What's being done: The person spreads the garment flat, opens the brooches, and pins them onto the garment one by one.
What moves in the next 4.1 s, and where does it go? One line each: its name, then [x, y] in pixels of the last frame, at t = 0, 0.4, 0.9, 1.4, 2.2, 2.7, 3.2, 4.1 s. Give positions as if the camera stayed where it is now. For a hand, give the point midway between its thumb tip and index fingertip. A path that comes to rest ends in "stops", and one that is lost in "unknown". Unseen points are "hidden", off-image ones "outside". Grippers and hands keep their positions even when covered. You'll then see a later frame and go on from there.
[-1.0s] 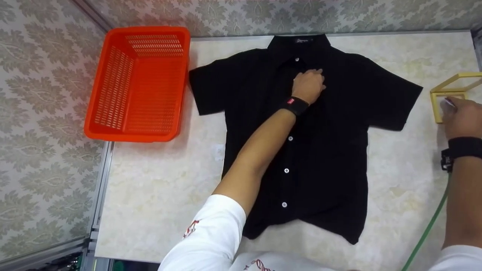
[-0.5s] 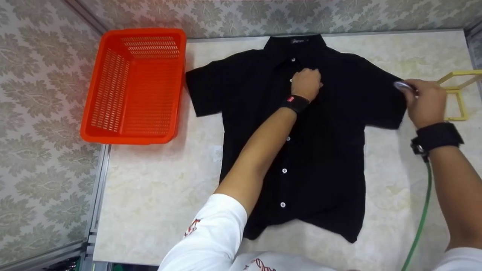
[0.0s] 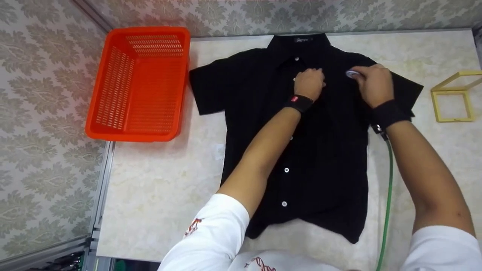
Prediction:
round brooch: [353, 74] [337, 75] [339, 76] [337, 75] stops
right hand: [347, 71] [331, 71] stops

